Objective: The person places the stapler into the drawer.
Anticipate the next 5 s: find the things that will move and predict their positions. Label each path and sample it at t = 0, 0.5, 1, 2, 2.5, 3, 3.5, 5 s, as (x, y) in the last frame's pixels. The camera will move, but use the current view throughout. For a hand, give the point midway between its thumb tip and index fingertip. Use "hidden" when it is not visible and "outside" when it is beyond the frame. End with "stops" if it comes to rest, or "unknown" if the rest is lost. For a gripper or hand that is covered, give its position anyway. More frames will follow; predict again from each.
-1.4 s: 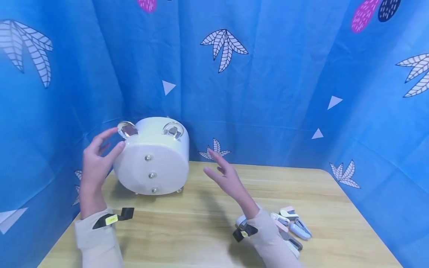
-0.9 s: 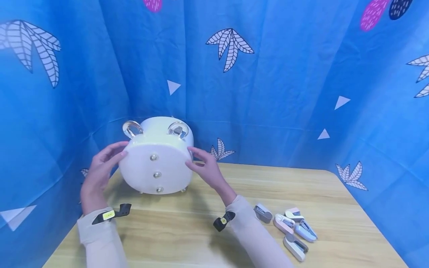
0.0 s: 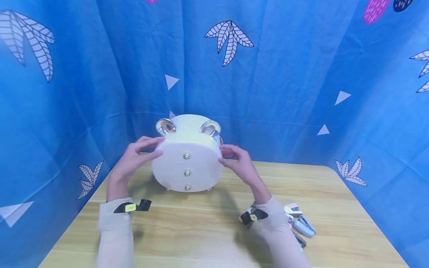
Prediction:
white bear-shaped drawer organizer: (188, 153) (215, 155) (220, 155) stops
white drawer with arched front: (187, 155) (216, 156) (221, 156) (224, 156) (224, 156) (224, 156) (224, 157) (221, 176)
white rectangular drawer: (188, 173) (214, 174) (219, 174) (222, 174) (222, 174) (222, 174) (222, 174) hidden
left hand: (158, 145) (189, 146) (195, 146) (191, 137) (196, 130) stops
right hand: (216, 154) (244, 157) (249, 157) (254, 148) (221, 161) (221, 159) (220, 161) (217, 190)

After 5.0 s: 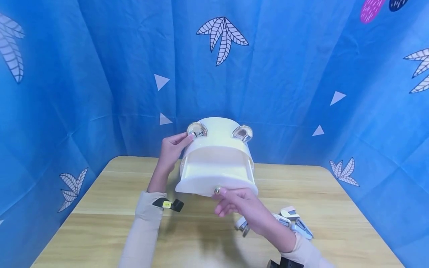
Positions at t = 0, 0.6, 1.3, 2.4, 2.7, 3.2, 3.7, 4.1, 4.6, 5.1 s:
gray and white mini stapler: (258, 212) (258, 212) (257, 210) (266, 201) (273, 189) (266, 159) (248, 158) (231, 159) (208, 160) (199, 166)
right hand: (214, 199) (250, 217) (256, 212) (266, 201) (274, 189) (268, 160) (249, 157) (231, 160) (211, 160) (200, 163)

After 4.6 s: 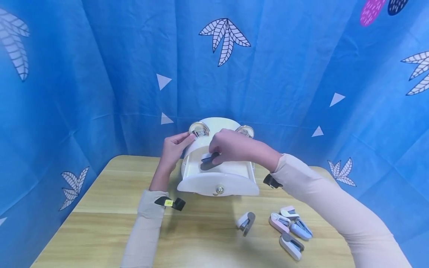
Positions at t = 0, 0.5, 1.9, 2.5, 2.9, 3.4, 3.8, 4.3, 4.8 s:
gray and white mini stapler: (210, 161) (202, 166) stops
right hand: (214, 160) (204, 164) (234, 161) (263, 191) (255, 210) (250, 216) (249, 218) (249, 220) (252, 221)

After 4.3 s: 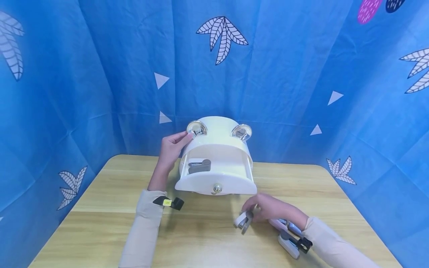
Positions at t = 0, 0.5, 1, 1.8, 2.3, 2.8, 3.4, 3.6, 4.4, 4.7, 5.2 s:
gray and white mini stapler: (244, 221) (248, 221) (260, 213) (271, 173) (245, 160) (233, 166) stops
right hand: (246, 218) (249, 220) (261, 214) (273, 174) (247, 160) (234, 166) (232, 166) (232, 164) (238, 159) (239, 169) (224, 199)

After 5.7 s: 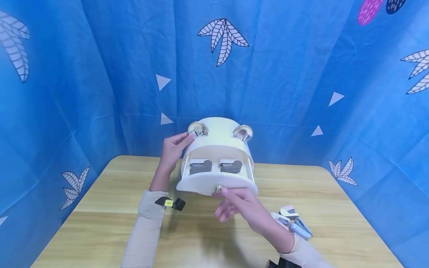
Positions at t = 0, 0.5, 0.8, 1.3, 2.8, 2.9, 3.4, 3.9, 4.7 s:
white drawer with arched front: (218, 182) (218, 179) (218, 176) (218, 167) (220, 158) stops
right hand: (214, 196) (214, 190) (215, 188) (214, 175) (218, 171) (220, 175) (212, 180) (211, 181) (212, 195)

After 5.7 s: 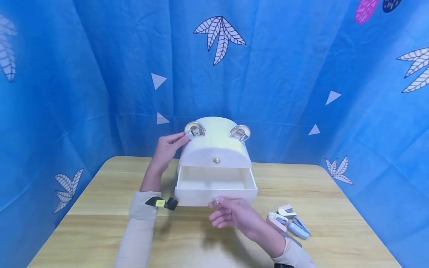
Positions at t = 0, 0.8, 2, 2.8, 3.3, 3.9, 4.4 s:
pink mini stapler: (277, 221) (277, 221) (277, 221) (277, 220) (275, 205) (245, 166) (203, 176)
right hand: (209, 205) (210, 207) (268, 210) (274, 223) (271, 203) (241, 168) (198, 181)

